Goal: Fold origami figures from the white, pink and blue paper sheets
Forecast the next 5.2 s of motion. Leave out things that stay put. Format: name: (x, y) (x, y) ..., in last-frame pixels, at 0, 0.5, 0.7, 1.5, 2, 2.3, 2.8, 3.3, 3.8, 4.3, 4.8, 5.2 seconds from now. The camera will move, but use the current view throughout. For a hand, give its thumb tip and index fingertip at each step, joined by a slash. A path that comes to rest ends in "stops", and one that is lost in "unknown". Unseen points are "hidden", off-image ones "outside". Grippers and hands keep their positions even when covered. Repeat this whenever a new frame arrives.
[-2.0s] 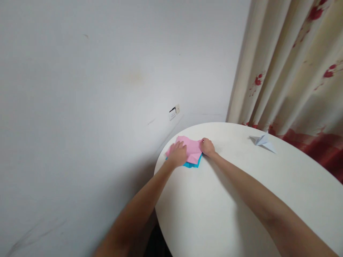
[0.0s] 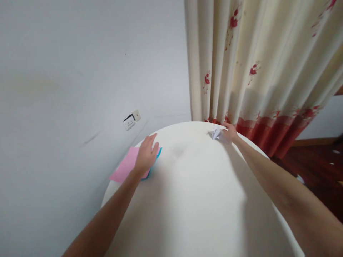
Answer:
white paper sheet: (204, 155) (194, 167) (190, 174) (194, 166) (186, 160) (191, 166) (199, 172) (195, 159) (191, 172) (191, 176) (195, 165) (194, 167)
left hand: (157, 145)/(157, 136) (187, 162)/(186, 158) (185, 165)/(186, 167) (185, 167)/(188, 162) (179, 160)/(180, 163) (185, 168)/(188, 163) (189, 178)/(201, 172) (182, 163)/(183, 159) (176, 159)/(179, 162) (186, 165)/(183, 166) (188, 168)/(187, 165) (191, 174)/(189, 164)

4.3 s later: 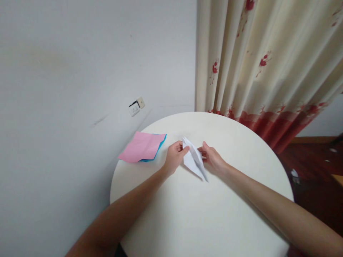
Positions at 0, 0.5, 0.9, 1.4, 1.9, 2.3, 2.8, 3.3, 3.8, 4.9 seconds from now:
white paper sheet: (194, 159) (198, 150) (197, 151) (191, 151) (192, 153) (194, 149) (193, 147) (196, 145) (186, 136) (191, 147)
left hand: (190, 147)/(188, 148) (192, 151)/(191, 148) (194, 157)/(193, 148) (186, 147)/(185, 149) (188, 148)/(189, 151) (186, 146)/(186, 149) (185, 150)/(186, 141) (185, 149)/(186, 144) (183, 148)/(181, 147) (185, 153)/(180, 153)
right hand: (199, 147)/(197, 156) (200, 148)/(201, 150) (197, 150)/(196, 152) (202, 150)/(202, 142) (194, 164)/(190, 160) (203, 150)/(202, 147) (209, 147)/(207, 138) (215, 139)/(210, 138) (206, 144)/(211, 129) (202, 149)/(203, 154)

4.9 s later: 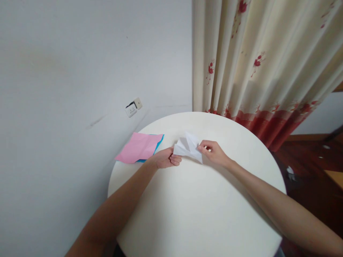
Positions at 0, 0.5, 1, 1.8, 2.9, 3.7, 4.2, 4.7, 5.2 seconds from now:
white paper sheet: (188, 146) (194, 139) (195, 138) (192, 140) (191, 143) (193, 153) (136, 136) (143, 143) (139, 136)
left hand: (182, 152)/(177, 152) (179, 140)/(177, 139) (188, 147)/(191, 144) (181, 142)/(184, 141) (175, 141)/(175, 142) unknown
right hand: (199, 147)/(200, 152) (202, 145)/(204, 150) (198, 145)/(198, 148) (191, 150)/(192, 158) (201, 144)/(205, 135) (208, 139)/(210, 142) (207, 141)/(207, 146) (204, 144)/(204, 150) (204, 145)/(201, 144)

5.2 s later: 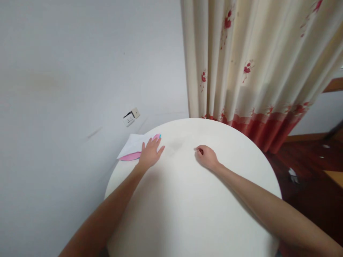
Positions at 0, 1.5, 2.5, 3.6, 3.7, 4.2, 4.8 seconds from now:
white paper sheet: (135, 146) (135, 146) (133, 146) (176, 156) (176, 156) (184, 158) (182, 160)
left hand: (164, 148)/(162, 139) (181, 159)/(182, 151) (154, 147)/(149, 143) (192, 166)/(191, 162) (190, 163)/(193, 161) (184, 164)/(187, 153) (165, 151)/(167, 140)
right hand: (199, 152)/(196, 152) (192, 157)/(193, 149) (193, 157)/(193, 150) (201, 144)/(199, 141) (204, 142)/(202, 139) (185, 162)/(188, 153) (186, 164)/(190, 152)

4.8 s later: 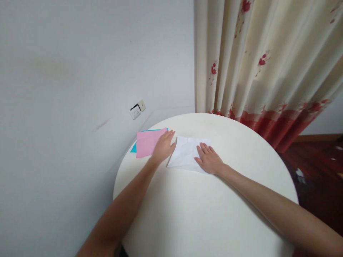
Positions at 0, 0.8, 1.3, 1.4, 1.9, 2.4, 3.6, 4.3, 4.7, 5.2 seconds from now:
pink paper sheet: (149, 142) (151, 135) (148, 138) stops
white paper sheet: (190, 153) (190, 153) (190, 153) (190, 153) (190, 153) (198, 155) stops
blue paper sheet: (134, 148) (152, 145) (159, 143) (159, 143) (163, 147) (157, 148) stops
left hand: (174, 144)/(175, 133) (145, 140)/(148, 133) (143, 148)/(149, 142) (147, 144)/(150, 137) (164, 143)/(162, 138) (167, 136)/(167, 130) (202, 156)/(204, 146) (195, 149)/(196, 140) stops

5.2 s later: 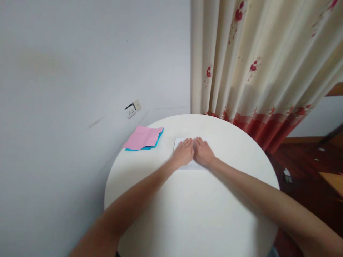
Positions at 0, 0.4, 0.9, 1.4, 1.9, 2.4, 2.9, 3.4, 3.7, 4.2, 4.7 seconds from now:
left hand: (191, 148)/(192, 140) (186, 154)/(185, 145) (177, 154)/(178, 145) (186, 174)/(187, 155) (181, 167)/(188, 159) (171, 148)/(171, 153) (179, 151)/(182, 142) (191, 156)/(194, 147) (184, 147)/(185, 140) (189, 152)/(191, 144) (179, 153)/(181, 145)
right hand: (197, 148)/(196, 139) (199, 151)/(201, 141) (212, 143)/(213, 137) (193, 170)/(193, 152) (200, 171)/(192, 158) (208, 149)/(206, 151) (206, 145)/(207, 143) (194, 158)/(196, 148) (192, 156)/(196, 145) (193, 151)/(193, 142) (206, 147)/(206, 140)

